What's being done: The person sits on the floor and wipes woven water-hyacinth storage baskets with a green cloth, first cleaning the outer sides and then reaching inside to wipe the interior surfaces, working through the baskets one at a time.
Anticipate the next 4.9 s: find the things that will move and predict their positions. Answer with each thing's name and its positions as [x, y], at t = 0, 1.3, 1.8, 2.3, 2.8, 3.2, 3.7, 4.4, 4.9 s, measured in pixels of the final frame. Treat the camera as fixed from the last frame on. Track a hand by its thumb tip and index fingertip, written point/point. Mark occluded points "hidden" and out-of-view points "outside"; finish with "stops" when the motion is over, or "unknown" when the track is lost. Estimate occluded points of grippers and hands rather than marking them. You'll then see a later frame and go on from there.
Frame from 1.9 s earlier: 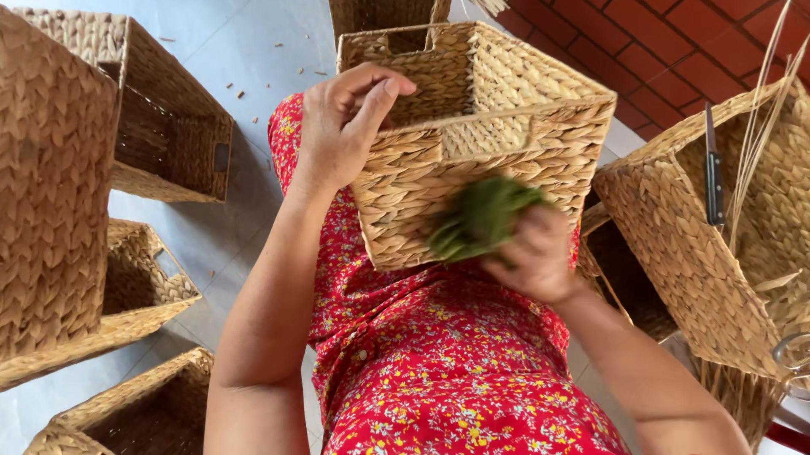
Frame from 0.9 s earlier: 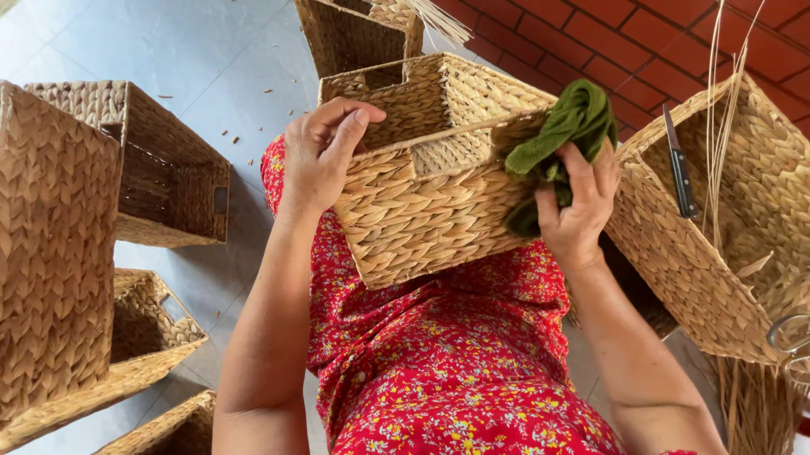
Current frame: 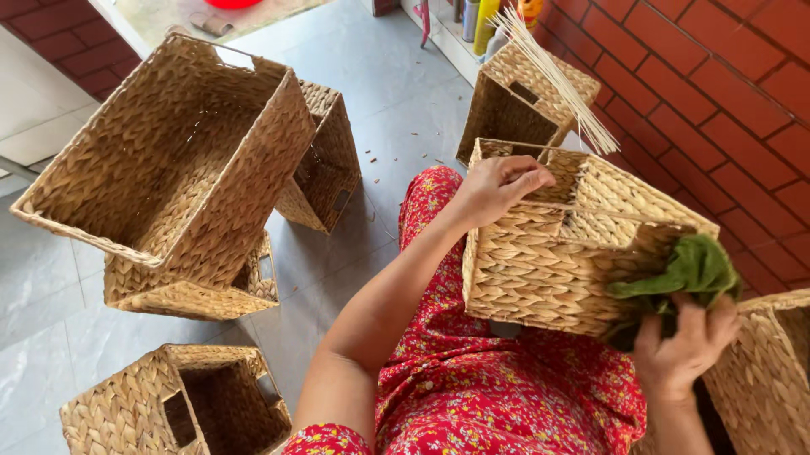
green cloth: [677, 281] [492, 277] [647, 295] [493, 271] [655, 303] [492, 273] [675, 292] [557, 309] [550, 281]
left hand: [545, 176]/[547, 181] [532, 170]/[538, 176] [542, 177]/[548, 184] [527, 168]/[532, 175] [537, 185]/[542, 192] [527, 178]/[530, 185] [535, 184]/[537, 193] [535, 189]/[539, 197] [523, 178]/[526, 187]
right hand: [642, 310]/[658, 294] [466, 320]/[450, 294] [616, 332]/[627, 307] [456, 315]/[450, 289] [617, 340]/[629, 317] [457, 316]/[450, 293] [647, 331]/[660, 311] [550, 352]/[541, 333] [515, 321]/[506, 295]

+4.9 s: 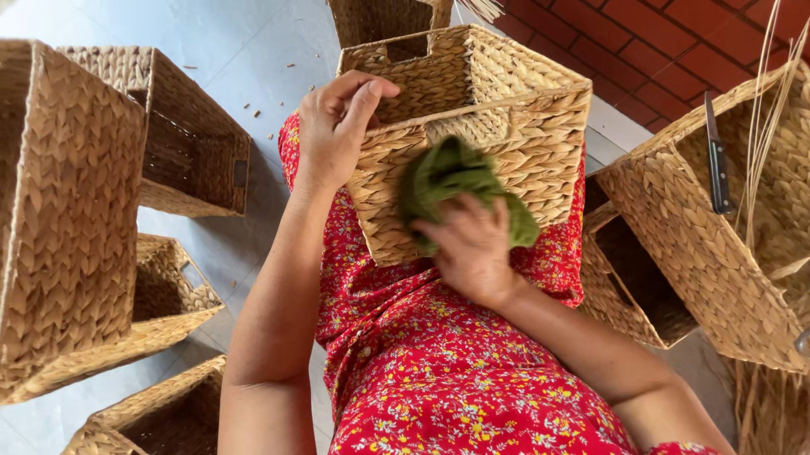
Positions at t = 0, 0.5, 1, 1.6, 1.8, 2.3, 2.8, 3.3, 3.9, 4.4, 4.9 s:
woven water-hyacinth basket: [464, 136] [468, 135] [453, 134] [371, 164] [456, 178] [443, 127] [442, 127] [431, 124] stops
green cloth: [456, 187] [500, 175] [585, 156] [562, 172] [652, 103] [591, 110] [361, 131] [531, 67] [331, 144] [559, 108] [327, 180]
left hand: [376, 84]/[389, 92] [389, 93]/[401, 97] [574, 85]/[542, 101] [286, 68]/[301, 86] [235, 71]/[261, 108] [303, 64]/[310, 74] [289, 82]/[305, 91] [292, 83]/[306, 93] [284, 84]/[301, 96] [293, 81]/[307, 92] [282, 84]/[296, 94]
right hand: [436, 240]/[415, 220] [501, 224]/[489, 202] [578, 162]/[581, 149] [590, 157]/[589, 141] [633, 125]/[619, 112] [588, 98]/[585, 79] [378, 179]/[349, 150] [517, 119]/[510, 86] [320, 196]/[284, 165] [529, 160]/[530, 129] [330, 230]/[300, 206]

